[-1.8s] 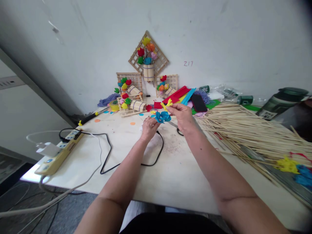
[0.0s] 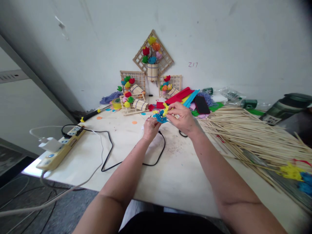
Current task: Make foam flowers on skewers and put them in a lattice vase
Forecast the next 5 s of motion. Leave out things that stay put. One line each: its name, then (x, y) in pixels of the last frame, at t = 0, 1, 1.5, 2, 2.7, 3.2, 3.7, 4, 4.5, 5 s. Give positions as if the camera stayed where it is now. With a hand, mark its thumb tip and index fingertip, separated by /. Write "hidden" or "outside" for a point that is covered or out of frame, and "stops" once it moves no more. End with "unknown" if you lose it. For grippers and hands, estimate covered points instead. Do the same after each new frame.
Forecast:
blue foam flower on a stem: (161, 118) (157, 113) (156, 111) (157, 112) (163, 115) (167, 117) stops
yellow fringed foam stamen: (165, 110) (158, 111) (155, 110) (156, 112) (163, 114) (168, 116) (169, 116) hidden hidden hidden
short wooden stick: hidden hidden hidden hidden (182, 102) (178, 106) (176, 107) (174, 108) (177, 106) (178, 105)
right hand: (167, 115)/(166, 118) (186, 106)/(187, 108) (175, 119)/(172, 119) (168, 118)/(166, 117) (183, 95)/(184, 98) (180, 99)/(182, 100) (177, 102)/(179, 102) (174, 104)/(177, 104) (179, 101)/(180, 102) (179, 100)/(181, 101)

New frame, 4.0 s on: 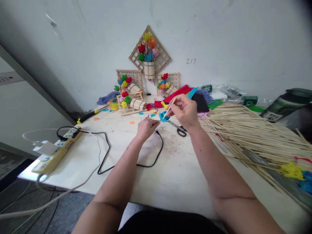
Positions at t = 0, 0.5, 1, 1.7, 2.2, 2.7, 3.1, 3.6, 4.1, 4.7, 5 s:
blue foam flower on a stem: (164, 117) (165, 117) (165, 115) (160, 119) (156, 122) stops
yellow fringed foam stamen: hidden hidden hidden (162, 119) (157, 123) (156, 125) (156, 125) (157, 124) stops
short wooden stick: (170, 108) (173, 106) (174, 105) (176, 102) (169, 108) (166, 112) (164, 113) (161, 116) stops
left hand: (160, 122)/(159, 123) (160, 122)/(160, 124) (160, 122)/(160, 122) (154, 119)/(154, 122) (152, 118)/(156, 115) stops
right hand: (169, 104)/(172, 104) (175, 101)/(176, 101) (175, 99)/(177, 100) (181, 97)/(178, 98) (173, 102)/(173, 104) (170, 108)/(169, 108) (167, 110)/(166, 110) (164, 114)/(162, 114) (162, 116)/(159, 115) stops

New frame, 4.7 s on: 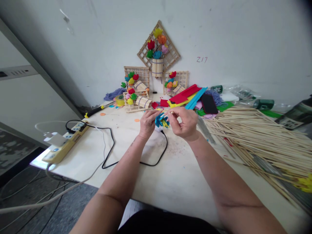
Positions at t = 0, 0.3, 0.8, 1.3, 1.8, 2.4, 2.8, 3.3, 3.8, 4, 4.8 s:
blue foam flower on a stem: (162, 121) (162, 121) (163, 120) (163, 120) (163, 119) (162, 117) (162, 116) (163, 115) stops
yellow fringed foam stamen: (165, 124) (165, 124) (166, 123) (166, 122) (166, 121) (167, 116) (166, 114) hidden hidden hidden hidden
short wooden stick: (167, 115) (167, 115) (167, 115) (168, 115) (168, 115) (171, 111) (173, 108) (174, 108) (174, 109) (173, 109) (172, 110)
left hand: (159, 116)/(162, 113) (159, 117)/(162, 114) (159, 117)/(162, 113) (158, 117)/(163, 114) (157, 117)/(162, 114) (157, 117)/(159, 120) stops
right hand: (169, 115)/(168, 114) (169, 115)/(168, 114) (169, 114)/(169, 113) (170, 114)/(169, 113) (170, 114)/(168, 113) (175, 110)/(175, 109) (179, 107)/(178, 107) (177, 107)/(177, 108) (178, 107)/(178, 108) (174, 109)/(175, 109) (173, 110)/(172, 111)

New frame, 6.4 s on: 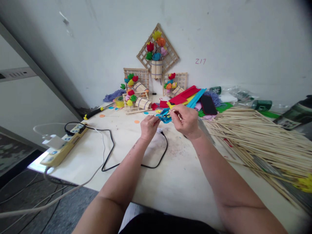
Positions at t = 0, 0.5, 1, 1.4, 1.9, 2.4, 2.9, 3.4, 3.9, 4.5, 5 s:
blue foam flower on a stem: (165, 116) (165, 116) (165, 116) (165, 116) (165, 116) (164, 113) (156, 106) (157, 108) (157, 107) (159, 109) (162, 111)
short wooden stick: (171, 112) (171, 112) (172, 113) (171, 112) (171, 113) (175, 108) (177, 105) (173, 107) (187, 102) (179, 106) (179, 107)
left hand: (160, 119)/(160, 121) (160, 119)/(160, 121) (160, 119)/(160, 121) (160, 119)/(161, 121) (161, 119)/(160, 120) (162, 119)/(162, 121) (163, 116)/(162, 122) (164, 118)/(165, 119) (164, 117)/(165, 120) (164, 119)/(166, 120) (164, 120)/(167, 121)
right hand: (172, 112)/(171, 114) (173, 112)/(172, 113) (173, 112)/(172, 114) (173, 113)/(171, 114) (172, 113)/(171, 115) (179, 107)/(178, 108) (183, 102)/(184, 103) (179, 103)/(180, 105) (197, 94)/(193, 97) (184, 98)/(186, 103) (187, 97)/(188, 102)

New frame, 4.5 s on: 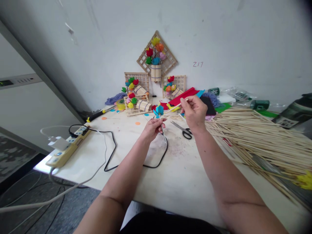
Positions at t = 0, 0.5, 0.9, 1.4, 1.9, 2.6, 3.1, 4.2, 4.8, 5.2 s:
short wooden stick: (177, 107) (177, 108) (170, 109) (165, 115) (165, 116) (167, 116) stops
left hand: (164, 120)/(166, 121) (164, 121)/(167, 121) (165, 120)/(167, 121) (166, 121)/(165, 124) (167, 121)/(166, 125) stops
right hand: (181, 99)/(184, 104) (184, 98)/(185, 103) (172, 107)/(170, 108) (166, 115)/(164, 115) (165, 117)/(163, 118) (165, 117)/(165, 121) (167, 118)/(166, 120) (168, 118)/(169, 120) (168, 118)/(169, 121) (168, 118)/(167, 119)

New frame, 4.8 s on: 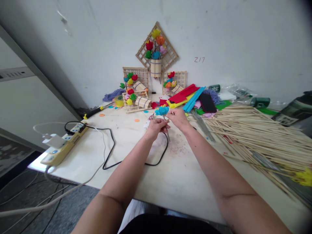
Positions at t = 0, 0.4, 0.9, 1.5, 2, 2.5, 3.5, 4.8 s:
yellow fringed foam stamen: hidden hidden hidden hidden (163, 109) (164, 109) (164, 109) (169, 113)
short wooden stick: (170, 113) (169, 113) (169, 113) (170, 113) (171, 114) (170, 112) (200, 105) (181, 103)
left hand: (170, 120)/(167, 125) (169, 119)/(168, 123) (169, 119)/(166, 124) (170, 119)/(166, 125) (170, 119)/(167, 125) (169, 119)/(169, 121) (160, 118)/(160, 123) (164, 118)/(163, 119)
right hand: (169, 115)/(170, 118) (169, 115)/(167, 116) (167, 114)/(167, 117) (166, 114)/(167, 116) (166, 114)/(166, 117) (173, 105)/(172, 108) (209, 78)/(194, 93) (188, 93)/(184, 102)

